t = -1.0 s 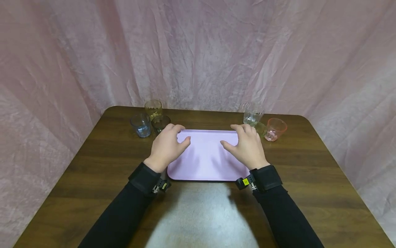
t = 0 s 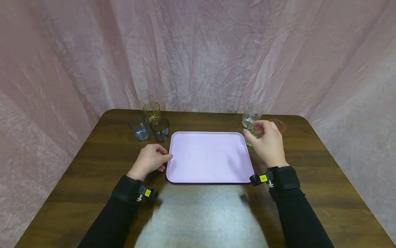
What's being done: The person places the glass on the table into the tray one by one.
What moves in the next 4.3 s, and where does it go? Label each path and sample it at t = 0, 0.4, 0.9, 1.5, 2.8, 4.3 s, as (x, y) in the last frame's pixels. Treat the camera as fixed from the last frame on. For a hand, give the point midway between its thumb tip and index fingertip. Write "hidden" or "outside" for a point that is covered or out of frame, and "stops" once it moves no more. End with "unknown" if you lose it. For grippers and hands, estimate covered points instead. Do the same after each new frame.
pink glass: (278, 126) (278, 126) (278, 126) (278, 126) (269, 130) (280, 119)
right hand: (247, 128) (265, 124) (282, 120) (278, 126) (271, 130) (283, 119)

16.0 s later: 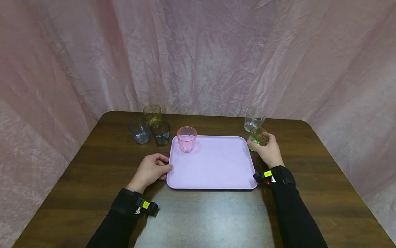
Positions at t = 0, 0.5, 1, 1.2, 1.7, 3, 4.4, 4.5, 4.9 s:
green glass: (257, 139) (257, 139) (258, 139) (258, 138) (259, 135) (256, 124) (239, 122) (237, 123) (231, 126)
right hand: (254, 137) (253, 138) (254, 138) (254, 137) (255, 134) (252, 122) (233, 122) (232, 122) (226, 125)

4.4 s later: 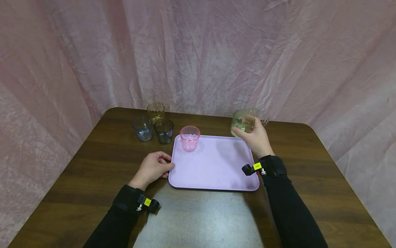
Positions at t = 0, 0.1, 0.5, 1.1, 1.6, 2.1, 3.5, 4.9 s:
green glass: (243, 123) (241, 124) (235, 127) (226, 132) (221, 135) (217, 138) stops
right hand: (237, 123) (236, 123) (230, 126) (222, 131) (217, 135) (212, 138) (213, 138) (233, 128)

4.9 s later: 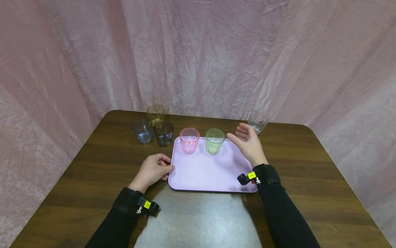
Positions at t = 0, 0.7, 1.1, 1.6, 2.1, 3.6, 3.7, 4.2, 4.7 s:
right hand: (233, 129) (251, 130) (260, 131) (264, 131) (264, 127) (258, 120) stops

